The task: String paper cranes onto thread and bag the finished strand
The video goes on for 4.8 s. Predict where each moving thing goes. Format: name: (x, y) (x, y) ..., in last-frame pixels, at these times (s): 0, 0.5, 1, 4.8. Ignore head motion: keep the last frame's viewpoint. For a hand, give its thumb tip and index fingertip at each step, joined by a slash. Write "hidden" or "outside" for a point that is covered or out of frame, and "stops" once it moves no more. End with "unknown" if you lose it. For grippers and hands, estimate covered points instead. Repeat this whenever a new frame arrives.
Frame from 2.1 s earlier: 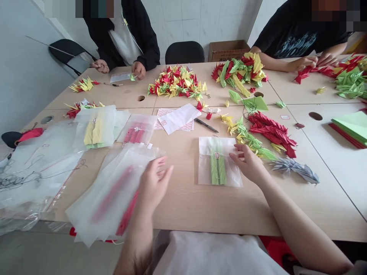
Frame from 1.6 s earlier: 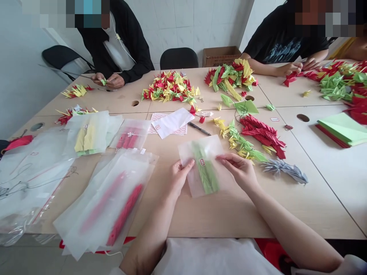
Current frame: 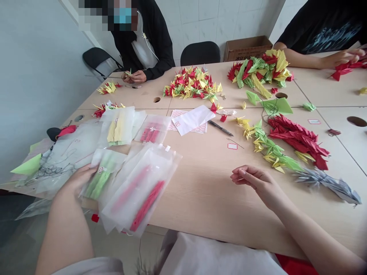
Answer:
frosted bag of green cranes: (102, 174) (102, 173) (115, 157) (115, 157)
stack of frosted bags with red cranes: (139, 190) (139, 190) (151, 190) (137, 166)
left hand: (110, 164)/(106, 167) (94, 162)/(92, 158) (149, 179)/(139, 159) (243, 190)/(247, 179)
right hand: (240, 170)/(233, 174) (238, 170)/(232, 174) (237, 171)/(230, 177) (349, 92)/(322, 101)

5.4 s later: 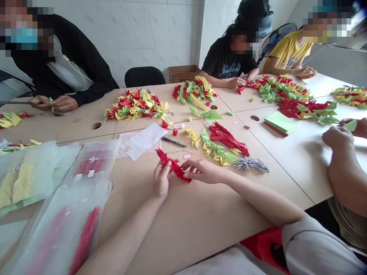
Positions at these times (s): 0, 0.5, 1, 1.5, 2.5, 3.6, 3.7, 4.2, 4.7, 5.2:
red paper crane strand: (174, 166) (179, 187) (187, 162) (196, 182) (194, 177) (195, 184) (195, 184) (195, 185) (195, 185) (197, 182)
slim yellow paper crane strand: (197, 102) (197, 102) (197, 102) (197, 102) (226, 111) (218, 144) (214, 140) (210, 139) (222, 135) (221, 144)
left hand: (171, 161)/(174, 161) (189, 174)/(194, 179) (186, 170)/(187, 165) (194, 189)/(195, 181) (193, 184)/(194, 179) (183, 170)/(187, 169) (184, 171)/(188, 169) (184, 171)/(188, 172) (185, 171)/(188, 172) (194, 189)/(195, 181)
right hand: (184, 176)/(181, 171) (193, 168)/(185, 160) (209, 145)/(208, 144) (202, 107)/(204, 104) (238, 112)/(234, 107) (224, 135)/(224, 137) (216, 143)/(217, 141) (211, 140)/(214, 141) (222, 133)/(225, 130) (219, 135)/(219, 129)

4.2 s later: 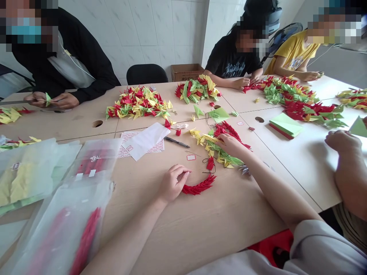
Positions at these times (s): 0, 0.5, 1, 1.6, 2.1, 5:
slim yellow paper crane strand: (214, 140) (227, 136) (225, 145) stops
thick yellow paper crane strand: (208, 82) (208, 82) (208, 82) (208, 82) (206, 82) (234, 149)
left hand: (188, 172)/(192, 173) (189, 173)/(192, 174) (198, 192)/(200, 184) (199, 193)/(199, 187) stops
right hand: (216, 141)/(218, 142) (227, 134)/(230, 131) (224, 136)/(224, 130) (205, 93)/(206, 91) (206, 90)/(212, 81) unknown

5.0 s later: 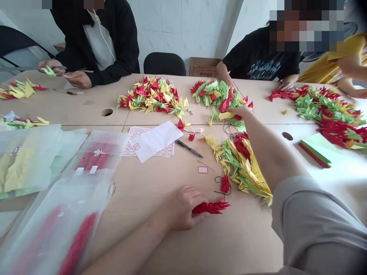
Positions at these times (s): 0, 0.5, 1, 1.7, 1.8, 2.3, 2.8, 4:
red paper crane strand: (209, 207) (209, 207) (210, 206) (206, 198) (205, 191) (203, 195) (192, 192) (181, 189)
red paper crane strand: hidden (236, 113) (254, 99) (246, 152) stops
left hand: (208, 216)/(208, 207) (208, 215)/(208, 207) (208, 213)/(207, 206) (205, 201)/(206, 197) (202, 193)/(202, 191) (196, 196)/(199, 192) (172, 207)/(172, 182) (167, 195)/(171, 190)

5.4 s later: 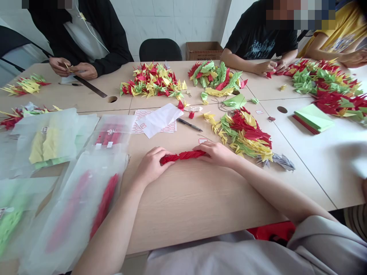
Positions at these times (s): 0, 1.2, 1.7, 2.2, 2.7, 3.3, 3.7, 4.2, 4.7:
left hand: (174, 160)/(174, 156) (172, 159)/(172, 155) (173, 160)/(172, 157) (173, 161)/(172, 157) (188, 159)/(187, 159) (177, 162)/(175, 153) (172, 161)/(172, 159) (172, 160)/(174, 155) (174, 160)/(172, 158)
right hand: (198, 158)/(193, 151) (204, 158)/(199, 147) (190, 161)/(185, 149) (206, 153)/(197, 147) (198, 159)/(191, 153) (184, 161)/(179, 152) (195, 155)/(195, 153) (183, 155)/(180, 154) (187, 156)/(185, 153)

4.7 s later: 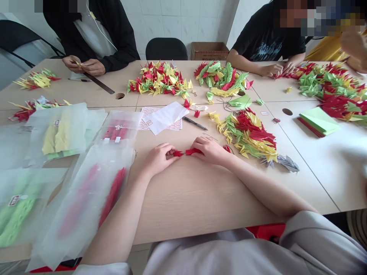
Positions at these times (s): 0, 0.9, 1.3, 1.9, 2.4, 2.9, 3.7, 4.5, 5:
red paper crane strand: (188, 152) (188, 153) (194, 152) (196, 151) (200, 150) (197, 152) (194, 152) (200, 152) (201, 153)
left hand: (179, 157)/(177, 155) (183, 155)/(185, 153) (181, 154)/(181, 141) (193, 152)/(195, 150) (201, 155)/(205, 147) (200, 154)/(200, 150) (191, 153)/(195, 148) (200, 153)/(202, 152) (202, 153)/(201, 154)
right hand: (192, 153)/(190, 151) (194, 159)/(189, 150) (210, 161)/(203, 140) (208, 155)/(203, 146) (213, 154)/(211, 149) (207, 149)/(200, 145) (207, 152)/(205, 153) (217, 159)/(211, 144) (221, 155)/(215, 147)

